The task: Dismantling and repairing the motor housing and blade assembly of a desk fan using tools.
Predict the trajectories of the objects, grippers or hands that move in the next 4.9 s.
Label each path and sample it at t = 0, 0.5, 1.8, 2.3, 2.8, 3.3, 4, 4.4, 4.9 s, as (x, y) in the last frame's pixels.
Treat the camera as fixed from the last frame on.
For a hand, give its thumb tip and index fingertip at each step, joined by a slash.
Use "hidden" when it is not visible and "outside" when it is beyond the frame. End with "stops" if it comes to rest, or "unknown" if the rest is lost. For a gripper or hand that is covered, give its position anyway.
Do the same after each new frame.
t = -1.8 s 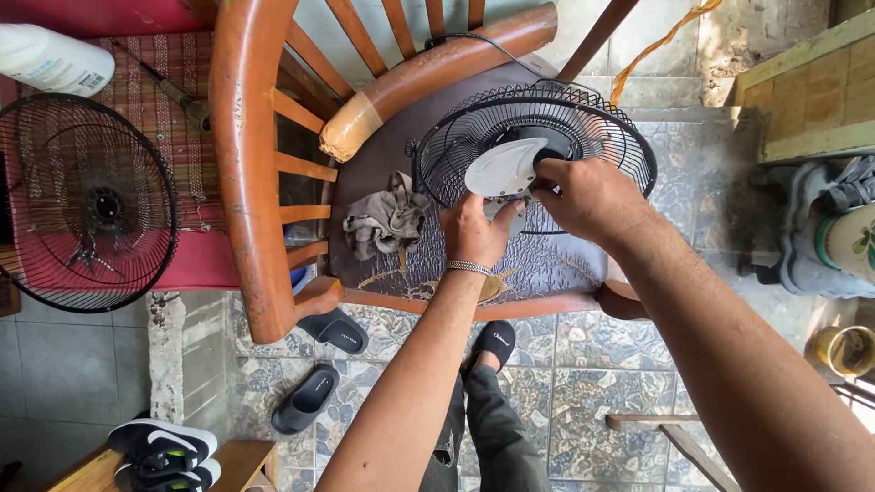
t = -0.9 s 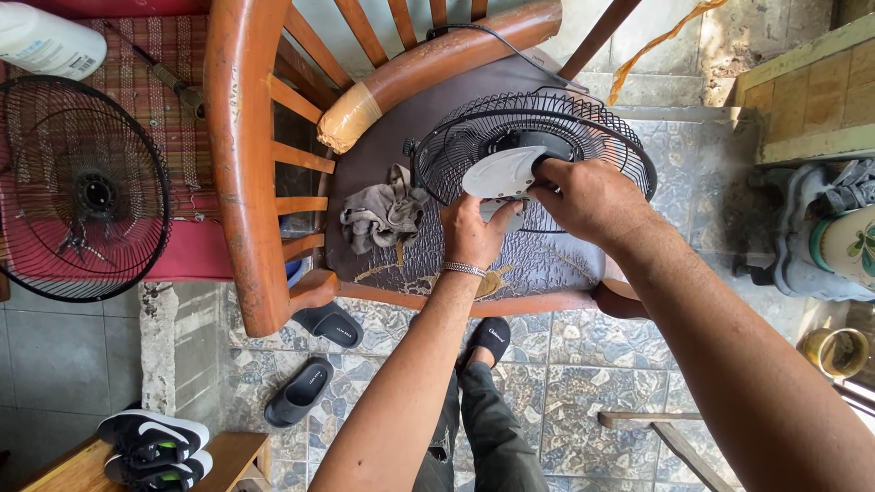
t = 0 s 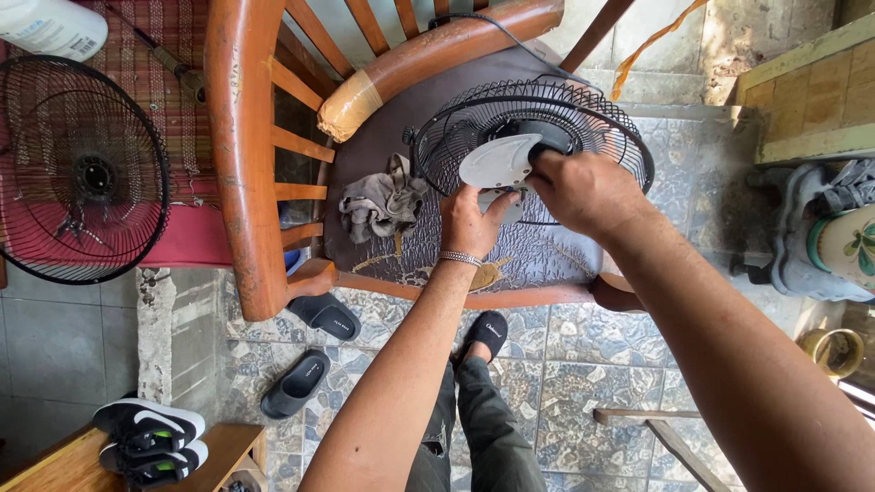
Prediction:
long screwdriver with dark handle: (164, 57) (164, 57) (164, 57) (164, 57) (160, 55) (147, 37) (736, 207) (713, 178) (698, 165)
grey three-blade fan propeller: (518, 182) (518, 188) (531, 179) (574, 168) (569, 184) (565, 198) (565, 198) (541, 198) (535, 188)
left hand: (518, 192)/(495, 173) (524, 205)/(498, 178) (528, 200)/(502, 171) (473, 189)/(467, 169) (439, 211)/(447, 196) (155, 62)/(143, 54) (520, 208)/(493, 176) (571, 203)/(536, 165) (560, 197)/(536, 169)
right hand: (533, 183)/(539, 170) (523, 212)/(542, 180) (535, 185)/(540, 172) (285, 235)/(280, 204) (187, 102)/(198, 61) (142, 69)/(194, 40) (789, 258)/(813, 249) (737, 199)/(751, 175) (721, 180)/(729, 159)

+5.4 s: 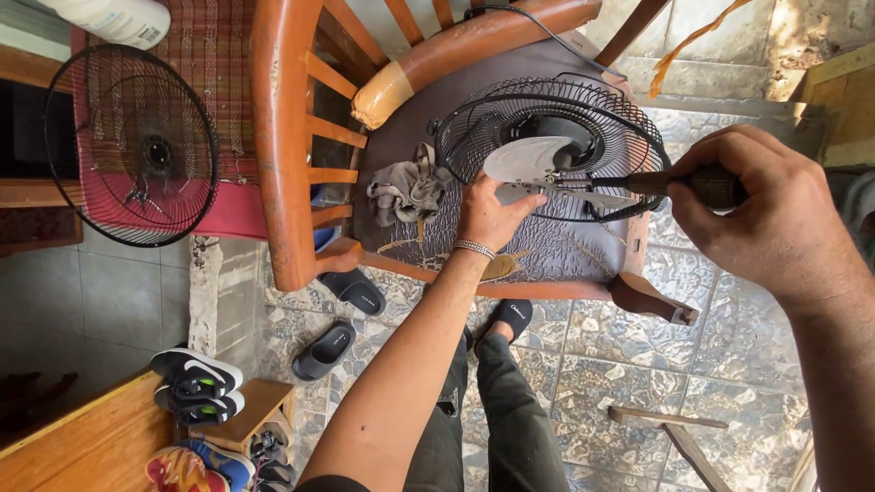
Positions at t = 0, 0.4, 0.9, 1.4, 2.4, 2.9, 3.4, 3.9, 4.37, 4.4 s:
long screwdriver with dark handle: (645, 182) (642, 177) (637, 173) (623, 159) (600, 160) (603, 157) (602, 152) (619, 148) (614, 136) (609, 137)
grey three-blade fan propeller: (548, 180) (551, 180) (552, 180) (541, 180) (556, 166) stops
right hand: (679, 192)/(686, 173) (679, 187)/(682, 168) (674, 184)/(678, 164) (632, 168)/(651, 140) (615, 158)/(648, 127) (628, 172)/(638, 117) (628, 149)/(654, 113) (654, 143)/(698, 119) (657, 131)/(704, 97) (652, 128)/(686, 85)

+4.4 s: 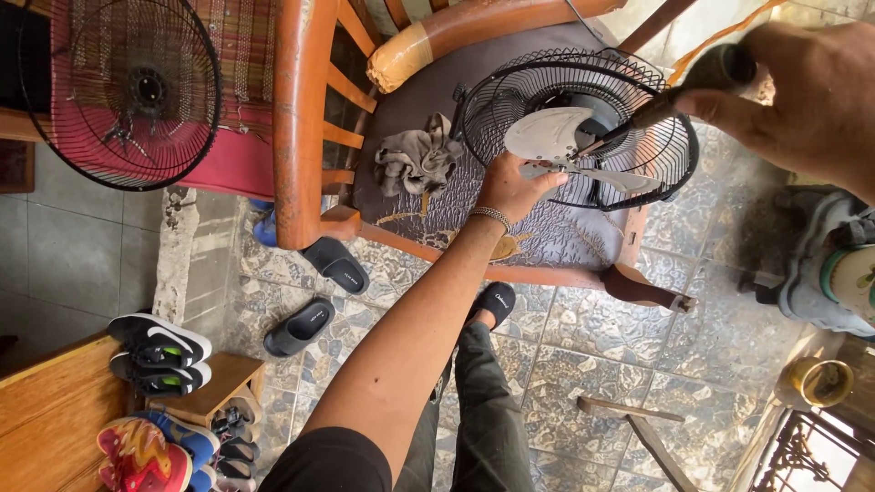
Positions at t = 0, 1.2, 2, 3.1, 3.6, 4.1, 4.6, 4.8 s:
long screwdriver with dark handle: (652, 112) (668, 111) (657, 126) (666, 135) (645, 124) (635, 136) (625, 131) (616, 135)
left hand: (566, 177)/(551, 159) (567, 175)/(556, 159) (566, 176)/(554, 159) (566, 177)/(556, 159) (563, 180)/(551, 165) (560, 179)/(549, 160) (552, 169)/(542, 151) (547, 160)/(540, 151)
right hand: (698, 105)/(736, 64) (702, 97)/(751, 73) (705, 144)/(692, 93) (691, 151)/(728, 123) (653, 130)/(695, 111) (649, 147)/(652, 127) (637, 145)/(635, 123) (643, 148)/(640, 125)

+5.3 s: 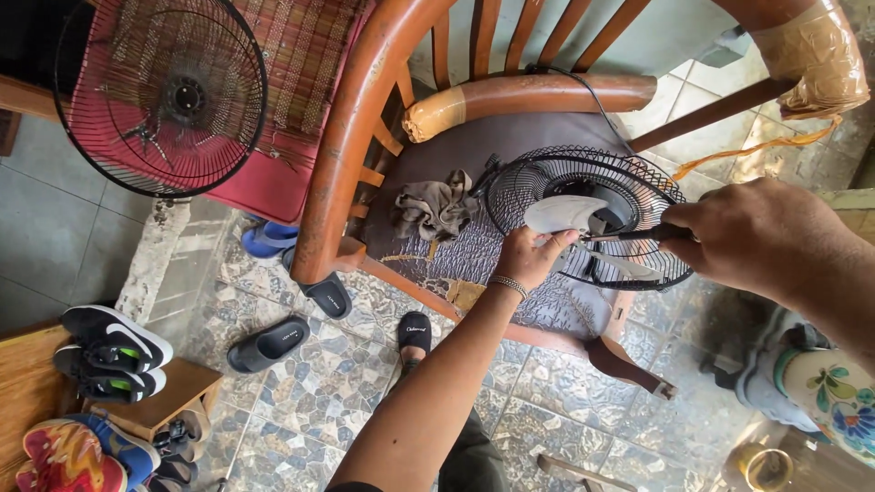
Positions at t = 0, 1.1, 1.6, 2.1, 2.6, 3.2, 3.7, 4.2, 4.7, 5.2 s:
long screwdriver with dark handle: (654, 232) (643, 232) (649, 240) (640, 233) (681, 250) (646, 277) (633, 282) (517, 364) (476, 255) (490, 246)
grey three-blade fan propeller: (581, 236) (580, 239) (579, 237) (579, 239) (584, 235) (587, 249) (590, 249) stops
left hand: (575, 237)/(563, 231) (572, 238)/(562, 231) (572, 233)/(564, 232) (576, 239)/(571, 232) (574, 245)/(566, 230) (581, 262)/(569, 243) (578, 265)/(558, 230) (468, 269)/(458, 236) (496, 262)/(497, 255) (521, 247)/(511, 223)
right hand: (666, 249)/(671, 227) (673, 245)/(659, 222) (657, 252)/(674, 246) (686, 238)/(675, 219) (687, 269)/(711, 260) (641, 296)/(678, 284) (637, 297)/(658, 269) (515, 383)/(529, 357) (629, 297)/(679, 273) (645, 286)/(667, 250)

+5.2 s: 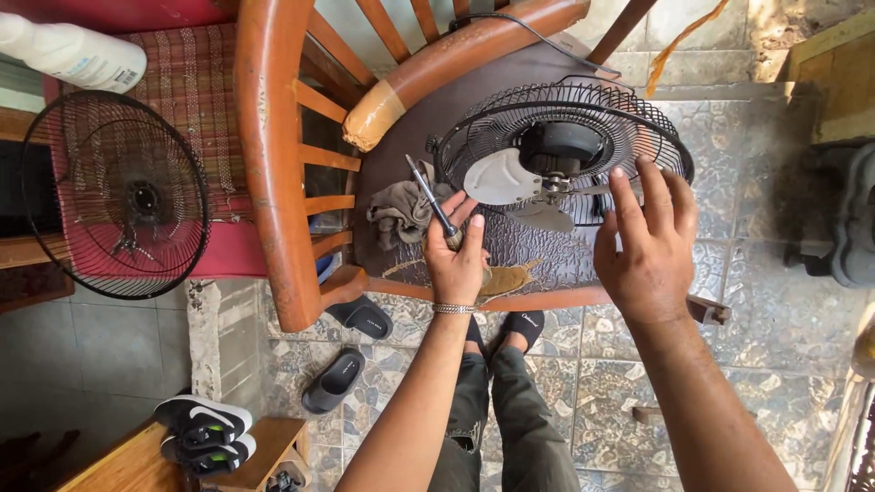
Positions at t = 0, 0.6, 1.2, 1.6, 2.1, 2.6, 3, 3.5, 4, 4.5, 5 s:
long screwdriver with dark handle: (447, 225) (441, 229) (447, 228) (385, 261) (409, 255) (459, 216) (455, 214) (449, 197) (447, 210) (468, 205) (489, 189)
grey three-blade fan propeller: (551, 189) (551, 176) (545, 187) (545, 186) (545, 186) (553, 174) (551, 173) (549, 180) (513, 181) (522, 188) (523, 183)
left hand: (477, 217)/(462, 195) (469, 223)/(455, 199) (474, 218)/(461, 196) (411, 241)/(392, 218) (436, 237)/(422, 215) (490, 209)/(474, 191) (486, 206)/(465, 194) (483, 202)/(465, 193) (478, 215)/(448, 185) (500, 222)/(464, 175) (513, 205)/(493, 183)
right hand: (615, 215)/(617, 170) (632, 191)/(619, 173) (585, 172)/(568, 152) (561, 324)/(559, 319) (559, 276)/(563, 255) (550, 199)/(556, 195) (552, 189)/(545, 196) (559, 192)/(548, 196) (554, 216)/(569, 205) (526, 213)/(539, 191) (520, 207)/(537, 190)

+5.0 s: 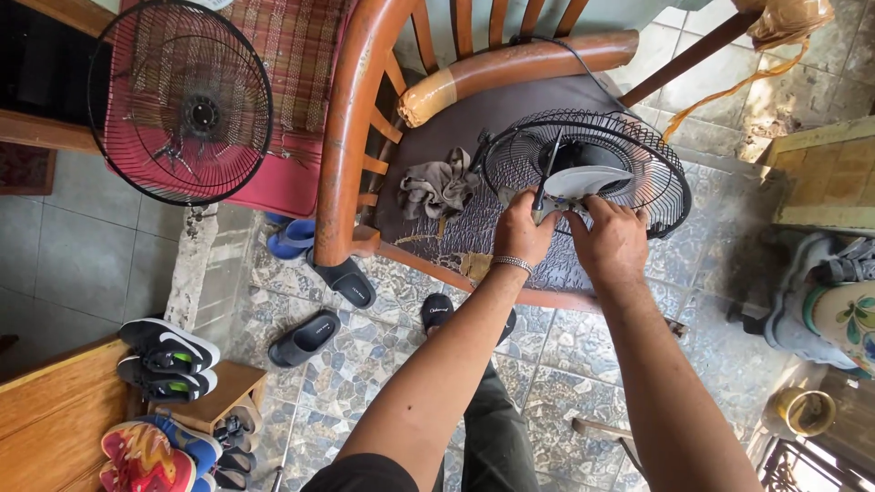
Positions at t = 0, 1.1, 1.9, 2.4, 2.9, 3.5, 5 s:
long screwdriver with dark handle: (540, 195) (602, 298) (689, 212) (678, 199) (655, 200) (630, 192) (650, 192)
grey three-blade fan propeller: (574, 195) (593, 210) (593, 199) (590, 199) (584, 204) stops
left hand: (558, 214)/(544, 191) (591, 282)/(605, 276) (588, 215)/(572, 208) (584, 215)/(569, 207) (579, 217)/(565, 208) (572, 218)/(560, 206) (578, 218)/(567, 201)
right hand: (567, 216)/(585, 205) (606, 327)/(625, 315) (705, 230)/(705, 214) (684, 207)/(684, 200) (658, 199)/(703, 211) (676, 194)/(682, 191) (662, 193)/(695, 172)

